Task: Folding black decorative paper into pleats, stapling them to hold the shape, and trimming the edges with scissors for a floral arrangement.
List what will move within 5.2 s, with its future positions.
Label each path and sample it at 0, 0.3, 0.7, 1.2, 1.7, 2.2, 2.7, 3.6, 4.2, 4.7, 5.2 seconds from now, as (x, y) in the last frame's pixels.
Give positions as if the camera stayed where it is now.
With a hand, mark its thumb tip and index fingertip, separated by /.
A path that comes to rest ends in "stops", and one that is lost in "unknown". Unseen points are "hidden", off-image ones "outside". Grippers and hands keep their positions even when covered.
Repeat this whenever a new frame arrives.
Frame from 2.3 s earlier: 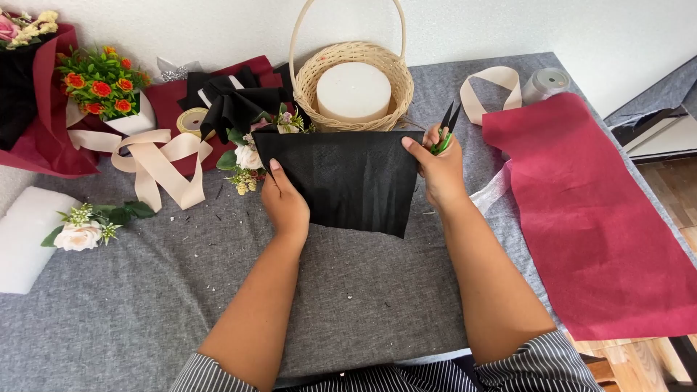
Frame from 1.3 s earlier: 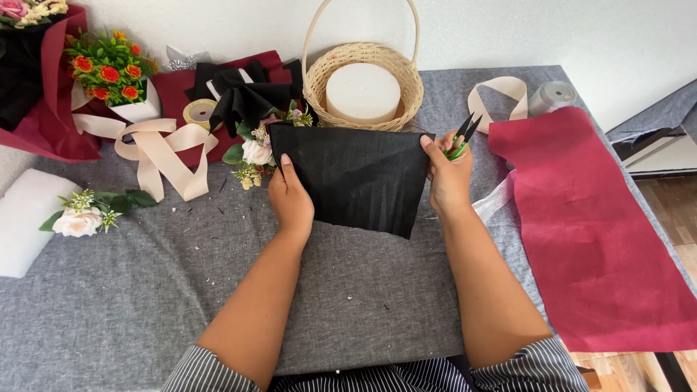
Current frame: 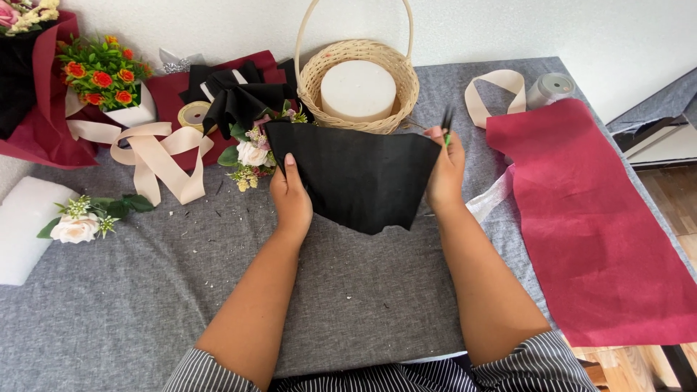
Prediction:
black paper sheet: (356, 175) (346, 172) (344, 172) (346, 172) (348, 173) (346, 172) (346, 174) (341, 174) (337, 172) (329, 155) (328, 156)
green-handled snips: (446, 130) (417, 168) (423, 160) (414, 165) (443, 146) (475, 139) (417, 150) (393, 169) (393, 170) (396, 169) (392, 173)
left hand: (287, 160)/(305, 158) (287, 161)/(299, 153) (288, 167)/(301, 161) (288, 165)/(302, 167) (287, 162)/(303, 158) (288, 162)/(301, 154) (288, 163)/(302, 158) (289, 164)/(305, 164) (290, 157)/(303, 154) (287, 158)/(288, 146) (286, 158)/(288, 146)
right hand: (436, 126)/(426, 135) (390, 158)/(393, 152) (392, 151)/(393, 144) (391, 151)/(391, 146) (417, 137)/(419, 134) (446, 130)/(451, 118) (406, 148)/(408, 143) (385, 176)/(388, 155) (385, 175)/(385, 158) (389, 160)/(384, 154) (375, 177)/(380, 168)

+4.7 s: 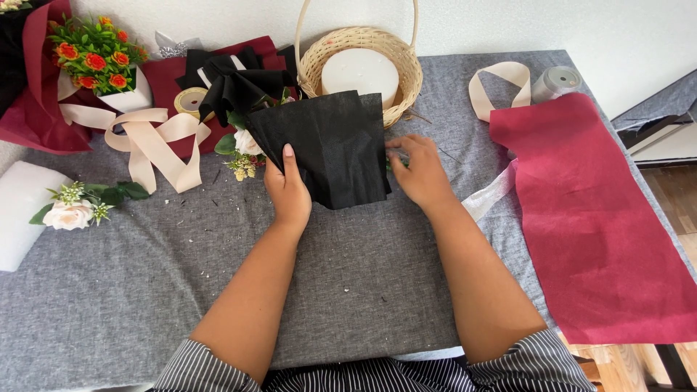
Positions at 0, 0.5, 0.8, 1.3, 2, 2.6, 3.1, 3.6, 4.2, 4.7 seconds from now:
black paper sheet: (329, 147) (328, 148) (360, 138) (342, 144) (361, 222) (367, 262) (370, 243) stops
left hand: (286, 149)/(287, 137) (285, 149)/(287, 137) (342, 170)/(325, 149) (356, 176)/(325, 152) (349, 190)/(355, 189) (345, 216)/(353, 183) (332, 182)/(350, 153) (356, 195)/(354, 193) stops
right hand: (391, 153)/(386, 147) (375, 170)/(380, 161) (416, 126)/(413, 127) (403, 137)/(402, 125) (402, 175)/(389, 169) (373, 221)/(361, 208) (374, 191)/(368, 189) (375, 193)/(371, 191) (394, 176)/(397, 166) (401, 155)/(399, 147)

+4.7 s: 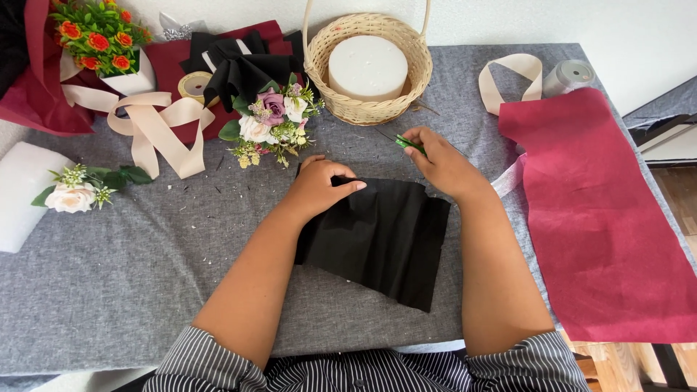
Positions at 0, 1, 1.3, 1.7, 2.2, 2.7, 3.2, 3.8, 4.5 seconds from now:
green-handled snips: (407, 144) (390, 173) (389, 173) (389, 173) (390, 172) (393, 164) (389, 172) stops
right hand: (407, 147)/(406, 139) (385, 171)/(379, 171) (385, 174)/(376, 170) (386, 176)/(376, 171) (386, 174)/(377, 171) (389, 166)/(382, 161) (385, 174)/(377, 168) stops

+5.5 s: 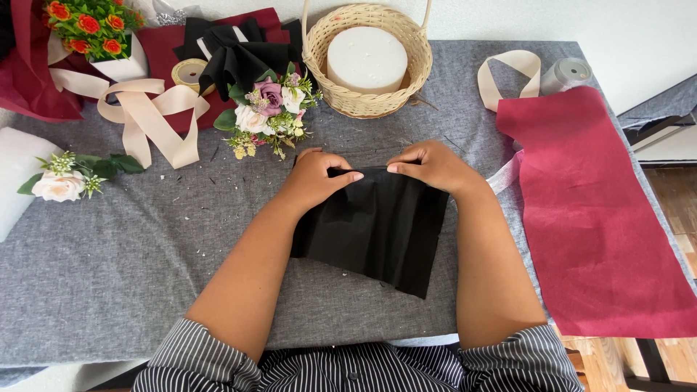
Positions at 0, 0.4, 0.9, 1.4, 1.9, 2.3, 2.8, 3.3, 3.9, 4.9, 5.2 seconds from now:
black paper sheet: (370, 228) (370, 227) (370, 228) (370, 227) (368, 229) (368, 216) (368, 216) (368, 216) (369, 218) (374, 207) (373, 209)
green-handled snips: (394, 164) (397, 160) (389, 165) (391, 161) (392, 168) (417, 159) (398, 145) (396, 153) (392, 160) (406, 149) (419, 122)
left hand: (357, 174)/(352, 178) (358, 175)/(352, 178) (358, 175)/(352, 177) (358, 175)/(351, 177) (358, 175)/(352, 177) (347, 165)/(342, 168) (348, 166)/(344, 167) (350, 167)/(346, 164) (347, 165)/(343, 164) (338, 154)/(335, 155) (340, 156)/(339, 158)
right hand: (390, 170)/(381, 162) (393, 166)/(385, 160) (384, 171)/(377, 164) (387, 165)/(380, 159) (382, 180)/(378, 174) (410, 170)/(406, 166) (390, 146)/(384, 141) (396, 154)/(385, 150) (388, 167)/(380, 155) (402, 158)/(397, 143) (412, 129)/(411, 115)

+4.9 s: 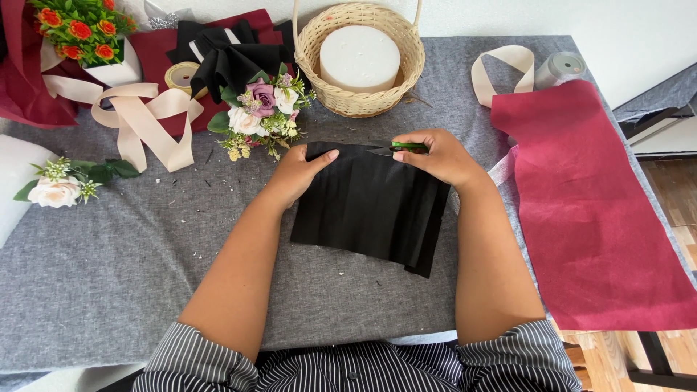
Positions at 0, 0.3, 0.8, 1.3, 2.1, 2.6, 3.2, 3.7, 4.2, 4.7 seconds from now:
green-handled snips: (401, 147) (413, 120) (373, 151) (375, 151) (376, 148) (377, 150) (370, 155) (372, 154) (372, 153) (366, 158)
left hand: (333, 154)/(330, 154) (335, 156)/(334, 158) (337, 153)/(337, 162) (337, 157)/(337, 164) (340, 158)/(340, 168) (339, 158)/(339, 169) (347, 159)/(345, 171) (351, 163)/(348, 177) (352, 165)/(349, 174) (357, 169)/(351, 179)
right hand: (397, 156)/(392, 141) (407, 127)/(405, 113) (369, 151)/(361, 142) (368, 153)/(361, 144) (370, 152)/(363, 141) (369, 152)/(362, 145) (364, 158)/(356, 147) (365, 157)/(356, 148) (366, 158)/(357, 144) (360, 162)/(350, 150)

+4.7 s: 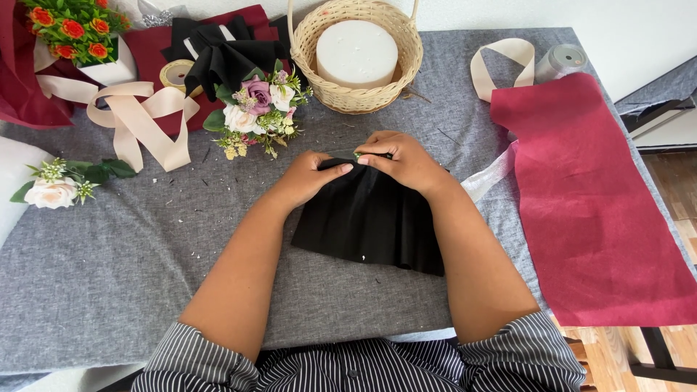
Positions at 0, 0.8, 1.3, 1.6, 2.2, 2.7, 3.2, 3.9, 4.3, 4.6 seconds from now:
green-handled snips: (365, 155) (380, 141) (396, 128) (409, 122) (416, 103) (408, 111) stops
left hand: (355, 166)/(350, 176) (351, 164)/(348, 168) (338, 149)/(339, 155) (334, 149)/(335, 153) (326, 149)/(327, 153) (336, 150)/(339, 155) (337, 153)/(338, 154) (327, 151)/(328, 151) (337, 153)/(339, 151) (336, 150)/(338, 150)
right hand: (359, 159)/(348, 147) (372, 143)/(364, 130) (387, 131)/(392, 118) (398, 119)/(399, 120) (420, 110)/(409, 115) (403, 118)/(406, 123) (406, 117)/(403, 129) (402, 119)/(405, 131) (402, 118)/(404, 131) (402, 117)/(406, 117)

